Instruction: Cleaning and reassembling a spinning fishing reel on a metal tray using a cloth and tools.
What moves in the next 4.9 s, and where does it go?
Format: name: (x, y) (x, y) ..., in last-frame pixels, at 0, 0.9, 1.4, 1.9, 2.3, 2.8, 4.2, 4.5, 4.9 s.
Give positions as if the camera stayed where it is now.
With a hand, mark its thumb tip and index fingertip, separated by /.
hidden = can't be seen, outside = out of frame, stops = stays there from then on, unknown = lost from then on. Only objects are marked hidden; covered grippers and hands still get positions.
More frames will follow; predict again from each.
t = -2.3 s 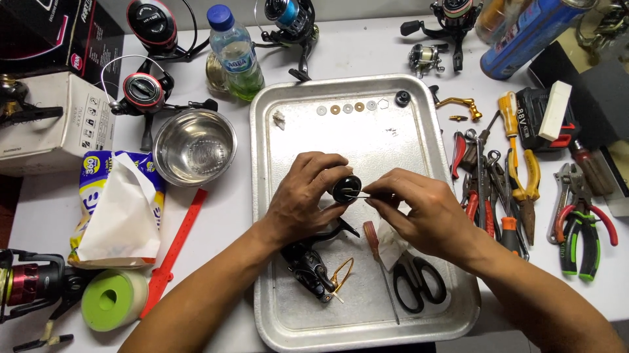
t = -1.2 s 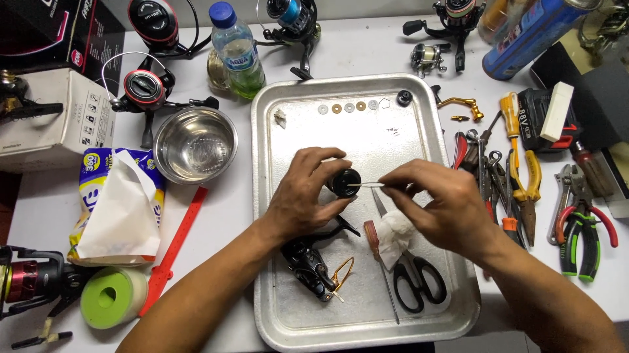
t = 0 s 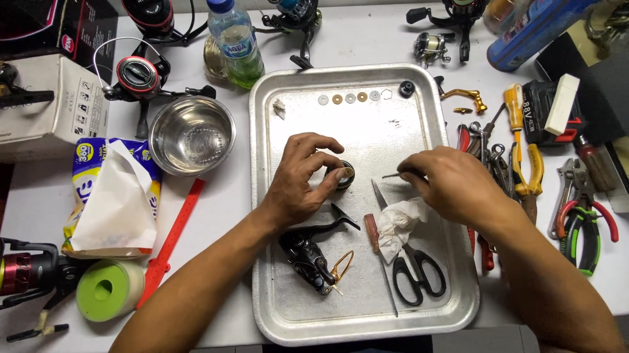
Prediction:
small brown drag washer: (348, 172) (359, 192) hidden hidden hidden hidden hidden hidden hidden
crumpled white tissue: (399, 226) (369, 200) (363, 196) (370, 176) (359, 183) (360, 179) (350, 197) (352, 191) (356, 188)
left hand: (345, 171)/(342, 171) (355, 189)/(353, 187) (352, 188)/(352, 186) (351, 187)/(347, 185) (350, 184)/(347, 184) (341, 176)/(340, 175) (356, 202)/(365, 188) (354, 195)/(360, 179) (360, 201)/(363, 182)
right hand: (411, 179)/(407, 171) (373, 197)/(373, 187) (358, 203)/(358, 171) (370, 193)/(363, 181) (367, 200)/(362, 184) (386, 183)/(366, 173) (370, 186)/(375, 197) (367, 191)/(356, 191) (364, 201)/(349, 181)

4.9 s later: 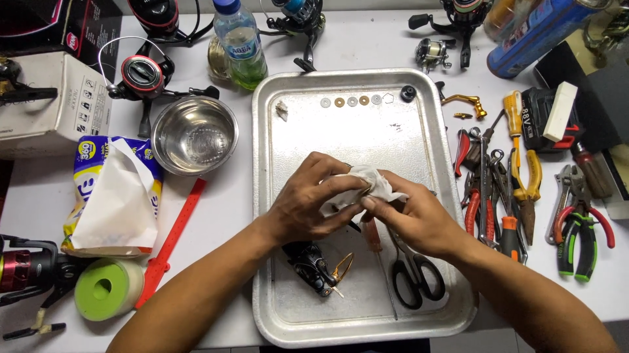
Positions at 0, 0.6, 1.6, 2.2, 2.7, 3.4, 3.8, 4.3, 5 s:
black and gold reel spool with blue line: (345, 175) (345, 175) (345, 175) (345, 175) (345, 175) (343, 187) (345, 200) stops
small brown drag washer: hidden (361, 187) (321, 125) (316, 114) (312, 107) stops
crumpled white tissue: (364, 190) (367, 184) (379, 197) (398, 190) (417, 234) (393, 189) (372, 203) (379, 201) (372, 198)
left hand: (361, 204)/(365, 185) (356, 196)/(354, 183) (315, 123)/(310, 125) (310, 105)/(305, 110) (358, 185)/(346, 143) (359, 209)/(358, 168) (368, 220)/(369, 180) (363, 211)/(364, 172) (364, 215)/(367, 176)
right hand: (365, 204)/(351, 184) (371, 194)/(353, 168) (398, 200)/(379, 192) (414, 196)/(395, 184) (426, 246)/(416, 236) (400, 190)/(387, 179) (372, 211)/(359, 202) (378, 216)/(360, 202) (377, 216)/(356, 201)

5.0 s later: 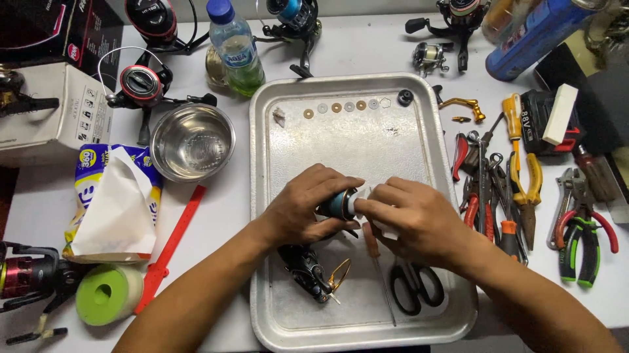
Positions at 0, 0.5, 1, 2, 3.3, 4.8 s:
crumpled white tissue: (366, 206) (364, 203) (363, 206) (376, 223) (386, 215) (374, 211)
left hand: (358, 222)/(361, 184) (356, 225)/(360, 187) (345, 215)/(349, 185) (352, 227)/(354, 195) (359, 228)/(361, 195) (353, 217)/(358, 188)
right hand: (371, 223)/(349, 208) (376, 213)/(350, 207) (376, 210)/(352, 205) (362, 213)/(361, 205) (366, 211)/(366, 205) (370, 214)/(360, 199)

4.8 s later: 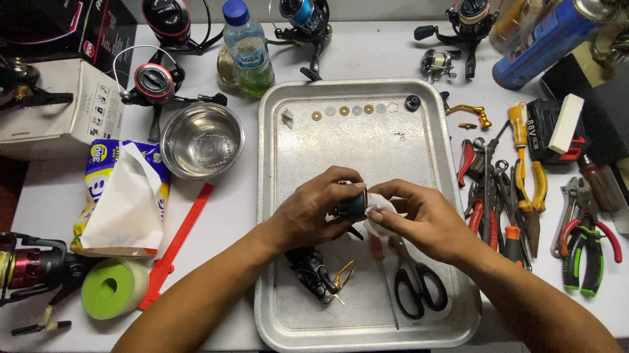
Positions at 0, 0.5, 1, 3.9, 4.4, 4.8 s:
black and gold reel spool with blue line: (349, 204) (346, 205) (353, 212) (368, 203) stops
crumpled white tissue: (380, 213) (370, 211) (381, 214) (401, 217) stops
right hand: (376, 215)/(367, 200) (377, 206)/(363, 205) (374, 211)/(371, 206) (392, 211)/(399, 206) (392, 209)/(400, 206) (394, 205)/(399, 205)

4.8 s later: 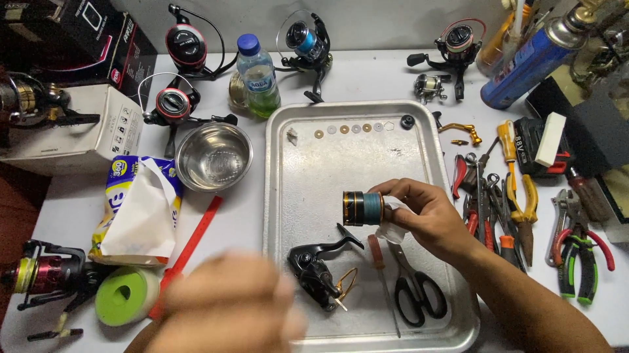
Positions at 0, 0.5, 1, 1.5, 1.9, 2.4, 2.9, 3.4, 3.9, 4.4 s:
black and gold reel spool with blue line: (363, 208) (347, 207) (351, 210) (349, 211) (346, 205) (344, 209) (341, 205) (337, 206) (341, 215) (344, 213)
crumpled white tissue: (393, 220) (380, 218) (379, 221) (376, 221) (385, 206) (381, 213) (385, 207) (385, 210) (378, 222) (378, 228)
left hand: (211, 309)/(208, 307) (357, 218)/(351, 188) (359, 227)/(356, 196) (357, 225)/(354, 195) (343, 207)/(350, 185) (345, 213)/(348, 191) (335, 203)/(344, 186) (319, 191)/(343, 187) (342, 217)/(350, 200) (347, 224)/(345, 195)
right hand: (387, 211)/(392, 211) (378, 214)/(370, 206) (378, 213)/(373, 208) (375, 216)/(370, 213) (388, 205)/(377, 191) (380, 208)/(370, 198) (384, 208)/(373, 193) (381, 209)/(374, 194) (371, 223)/(363, 219) (377, 216)/(361, 210)

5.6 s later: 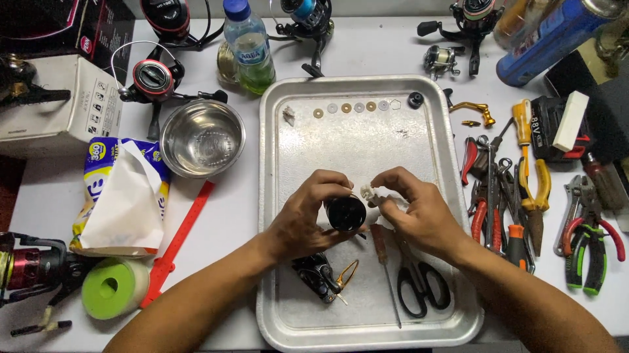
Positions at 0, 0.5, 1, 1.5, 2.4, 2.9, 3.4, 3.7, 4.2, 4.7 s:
black and gold reel spool with blue line: (345, 213) (350, 218) (359, 221) (362, 231) (363, 187) (367, 210) (369, 218) (369, 217) (361, 204) (356, 207)
crumpled white tissue: (371, 195) (379, 201) (383, 201) (383, 205) (397, 186) (383, 192) (384, 195) (384, 194) (400, 203) (375, 215)
left hand: (362, 225)/(352, 190) (366, 234)/(359, 194) (370, 250)/(371, 197) (366, 258)/(372, 207) (365, 206)/(370, 166) (367, 233)/(376, 190) (366, 243)/(379, 202) (367, 244)/(379, 200) (367, 227)/(378, 188) (371, 226)/(376, 190)
right hand: (381, 200)/(372, 184) (378, 206)/(367, 188) (379, 202)/(370, 189) (373, 214)/(360, 203) (402, 187)/(390, 182) (388, 189)/(373, 186) (383, 196)/(373, 193) (383, 197)/(373, 193) (400, 206)/(385, 190) (377, 213)/(368, 202)

